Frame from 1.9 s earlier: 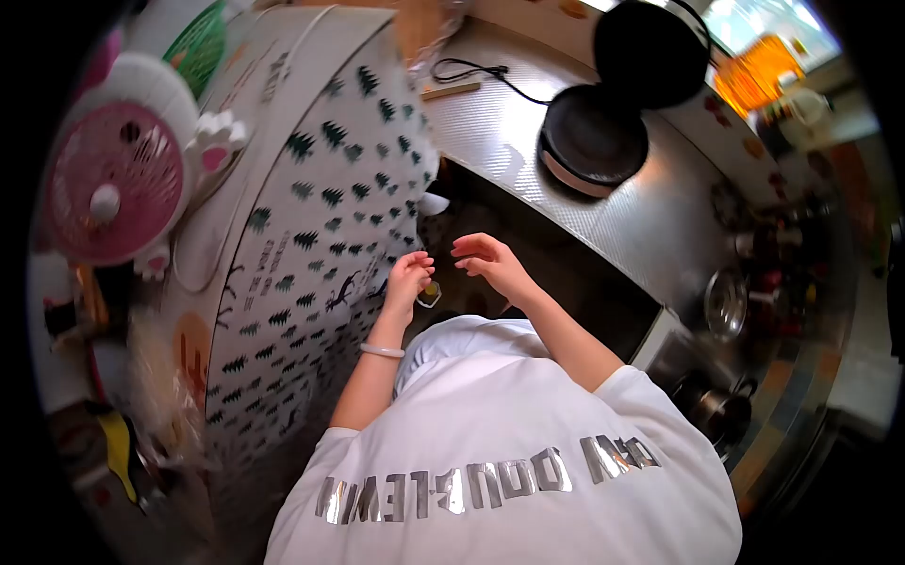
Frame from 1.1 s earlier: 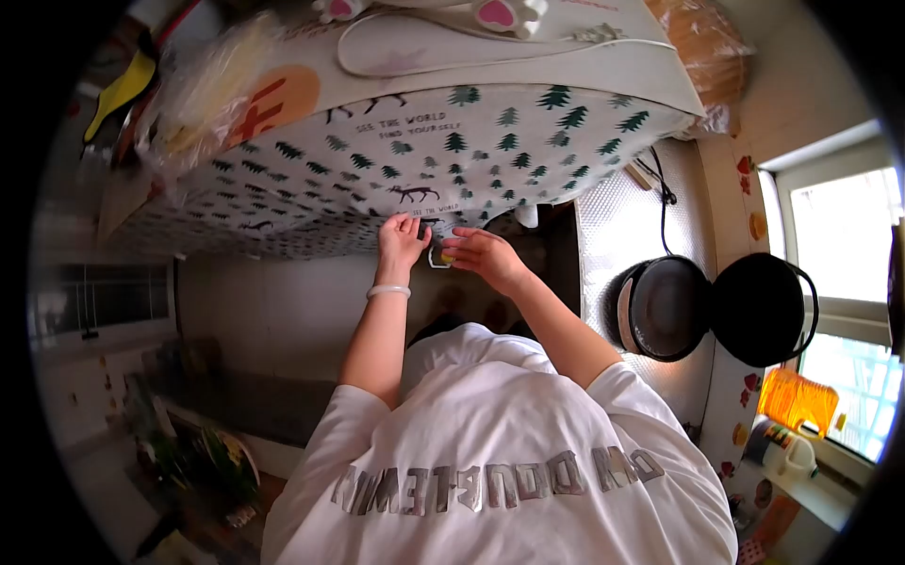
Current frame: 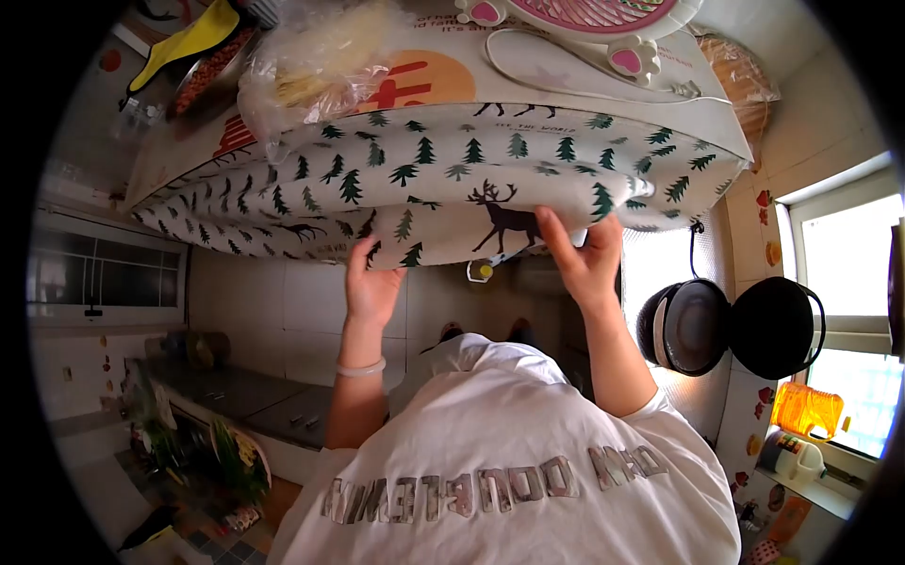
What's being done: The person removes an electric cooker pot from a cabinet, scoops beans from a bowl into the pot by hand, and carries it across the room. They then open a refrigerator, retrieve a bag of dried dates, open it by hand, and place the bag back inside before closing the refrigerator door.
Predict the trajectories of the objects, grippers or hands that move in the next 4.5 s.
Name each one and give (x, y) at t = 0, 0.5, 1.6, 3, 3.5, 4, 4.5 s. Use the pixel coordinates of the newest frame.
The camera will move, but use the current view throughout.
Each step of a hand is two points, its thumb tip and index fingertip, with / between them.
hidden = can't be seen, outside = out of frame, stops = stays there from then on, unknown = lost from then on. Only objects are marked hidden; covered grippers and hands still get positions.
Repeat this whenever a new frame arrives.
tree-print cloth curtain: (438, 191) (417, 123) (443, 100) (443, 82) (444, 95) (467, 154) (589, 136)
steel cooker pot with handle: hidden (508, 171) (533, 159) (512, 243) (560, 277) (578, 287) (581, 304)
white cooker lid with pink handle and cord: hidden hidden hidden (514, 235) (570, 307) (589, 320) (605, 344)
left hand: (364, 238)/(381, 221) (400, 186)/(421, 193) (546, 120)/(550, 81) (549, 119)/(551, 77) (511, 115)/(552, 88) (505, 224)/(505, 204) (514, 222)/(503, 215)
right hand: (537, 217)/(543, 211) (540, 72)/(552, 66) (557, 182)/(567, 166) (548, 286)/(543, 276) (587, 361)/(584, 341) (604, 370)/(604, 350) (622, 388)/(622, 370)

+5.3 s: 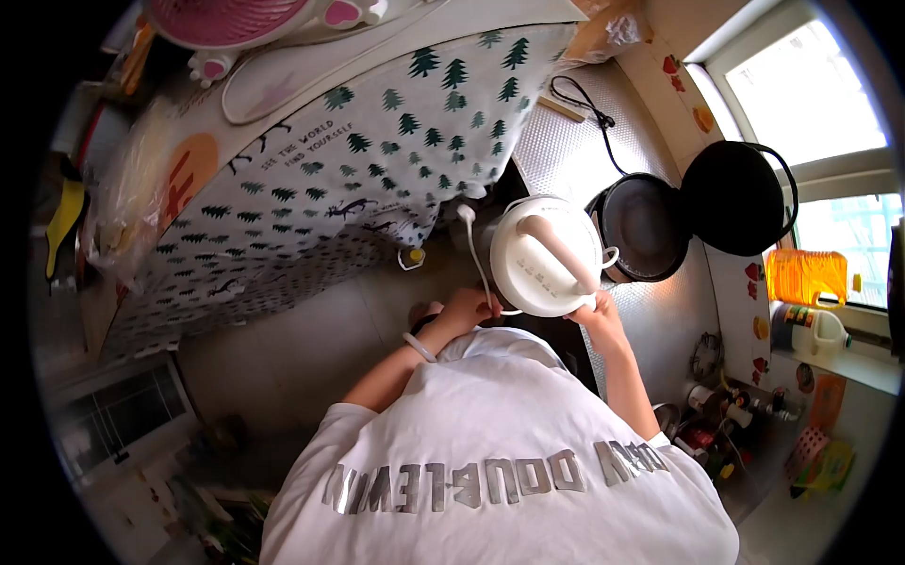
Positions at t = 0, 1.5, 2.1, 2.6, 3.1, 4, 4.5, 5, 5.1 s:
steel cooker pot with handle: (520, 257) (629, 376) (631, 351) (646, 337) (639, 344) (636, 338) (639, 338) (642, 340) (648, 341)
white cooker lid with pink handle and cord: (546, 256) (648, 388) (648, 356) (664, 342) (655, 349) (653, 342) (677, 351) (672, 349) (683, 353)
left hand: (493, 313)/(496, 312) (642, 331)/(642, 336) (684, 325)/(679, 325) (678, 318)/(678, 310) (667, 334)/(675, 321) (661, 326)/(668, 313) (652, 330)/(659, 312) (651, 332)/(663, 312) (656, 334)/(671, 312)
right hand: (567, 311)/(561, 304) (616, 419)/(618, 414) (625, 390)/(633, 382) (634, 370)/(634, 368) (624, 379)/(629, 372) (628, 369)/(628, 366) (681, 362)/(694, 363) (684, 347)/(689, 342) (695, 353)/(699, 347)

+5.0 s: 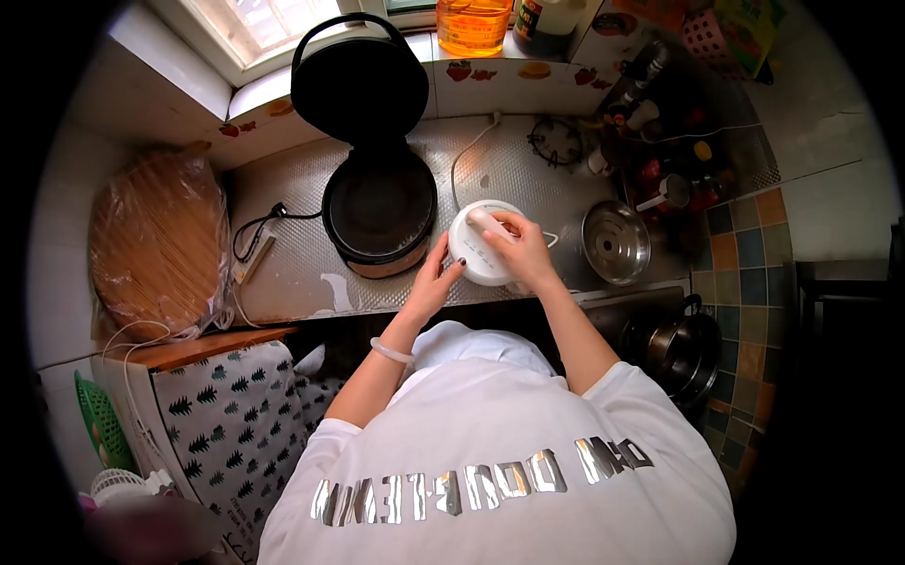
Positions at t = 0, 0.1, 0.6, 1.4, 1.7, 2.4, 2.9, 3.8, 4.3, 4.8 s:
steel cooker pot with handle: (485, 253) (485, 251) (491, 246) (491, 246) (491, 246) (491, 246) (489, 246) (329, 444) (313, 562) outside
white cooker lid with pink handle and cord: (489, 242) (492, 237) (553, 180) (551, 163) (536, 159) stops
left hand: (461, 264)/(450, 233) (462, 263)/(449, 228) (496, 244)/(493, 170) (480, 193)/(488, 157) (464, 204)/(474, 174) (464, 228)/(470, 195) (455, 262)/(446, 227) (370, 483)/(308, 471) outside outside
right hand: (486, 234)/(486, 219) (490, 230)/(490, 214) (569, 166)/(564, 140) (554, 149)/(554, 140) (539, 143)/(537, 135) (528, 211)/(531, 188) (523, 249)/(529, 231) (342, 403)/(329, 390) (290, 538)/(285, 526) outside

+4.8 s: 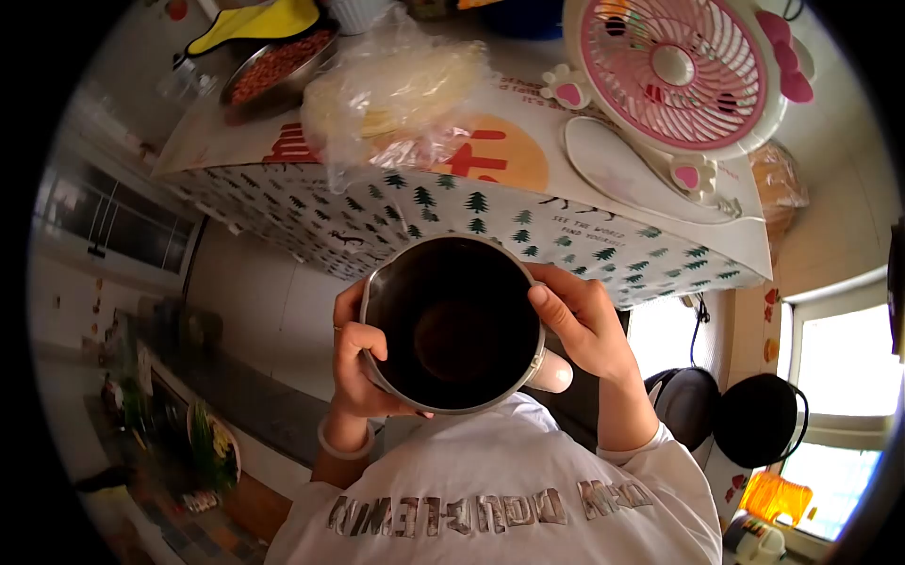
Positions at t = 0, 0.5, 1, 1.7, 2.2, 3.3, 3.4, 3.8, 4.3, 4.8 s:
steel cooker pot with handle: (452, 323) (309, 304) (205, 226) (199, 201) (200, 200) (201, 187) (203, 189) (207, 191) (209, 192) (211, 206)
steel bowl of red beans: (280, 68) (280, 68) (280, 68) (270, 75) (267, 94) stops
handful of red beans: hidden hidden hidden hidden hidden hidden hidden (275, 74) (236, 76) (198, 200)
left hand: (441, 412)/(387, 347) (314, 393)/(260, 336) (192, 294)/(178, 243) (187, 262)/(179, 217) (188, 257)/(180, 216) (187, 240)/(189, 200) (188, 242)/(190, 201) (191, 246)/(192, 203) (192, 246)/(193, 201) (195, 254)/(195, 207)
right hand: (531, 290)/(517, 275) (399, 246)/(388, 209) (234, 127)/(222, 106) (253, 110)/(248, 99) (223, 102)/(230, 94) (237, 110)/(253, 107) (242, 98)/(258, 96) (249, 63)/(272, 71) (217, 64)/(236, 80) (183, 208)/(204, 213)

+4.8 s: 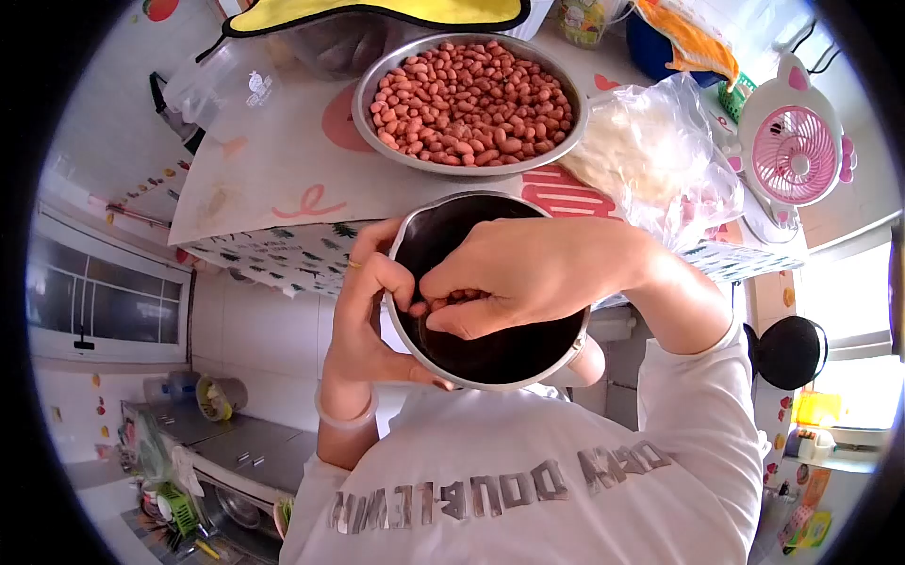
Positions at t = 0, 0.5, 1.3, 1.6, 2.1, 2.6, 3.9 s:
steel cooker pot with handle: (486, 304) (500, 321) (491, 302) (485, 298) (470, 296) (482, 292) (487, 288)
left hand: (456, 384)/(400, 303) (462, 402)/(416, 328) (456, 392)/(405, 319) (450, 387)/(396, 316) (441, 388)/(385, 315) (445, 384)/(396, 305) (444, 383)/(396, 295)
right hand: (441, 322)/(457, 315) (473, 314)/(456, 304) (507, 79)/(471, 74) (461, 48)/(443, 39) (479, 59)/(478, 46) (414, 107)/(431, 67) (452, 27)/(468, 62)

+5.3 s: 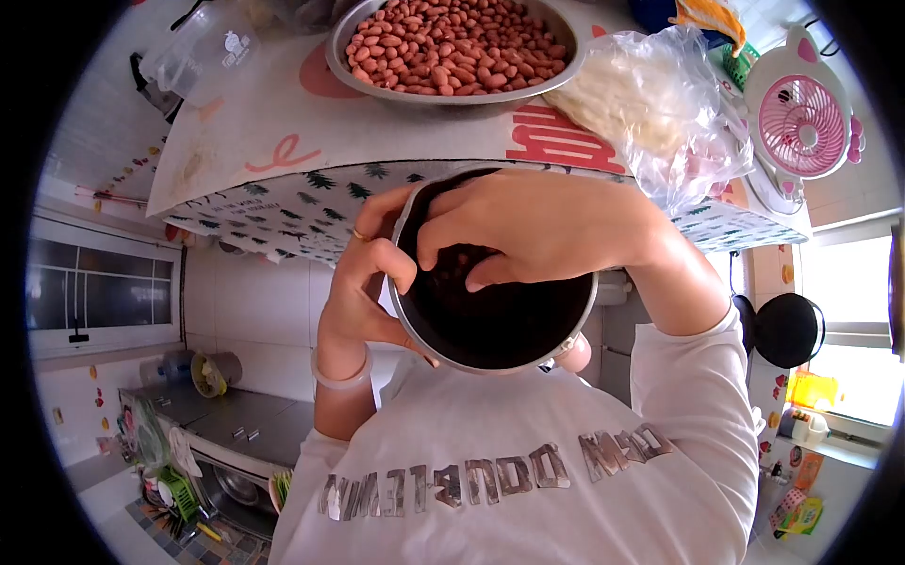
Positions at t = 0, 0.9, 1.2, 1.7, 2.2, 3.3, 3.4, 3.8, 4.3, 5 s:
steel cooker pot with handle: (492, 285) (477, 237) (475, 233) (479, 234) (478, 235) (491, 275) (492, 277) (491, 279) (492, 275) (476, 237)
handful of red beans: hidden hidden hidden hidden (450, 3) (448, 247) (450, 255) hidden hidden hidden
left hand: (442, 356)/(407, 290) (432, 338)/(375, 258) (427, 335)/(370, 254) (424, 341)/(380, 249) (430, 338)/(378, 254) (450, 351)/(409, 280) (449, 353)/(411, 280) (446, 360)/(409, 293) (449, 358)/(410, 299) (427, 347)/(373, 263)
right hand: (468, 277)/(443, 263) (479, 31)/(453, 12) (451, 51)/(434, 22) (414, 85)/(402, 57) (426, 8)/(438, 3) (449, 266)/(452, 250) (466, 259)/(451, 248) (508, 259)/(450, 252) (531, 232)/(483, 239) outside

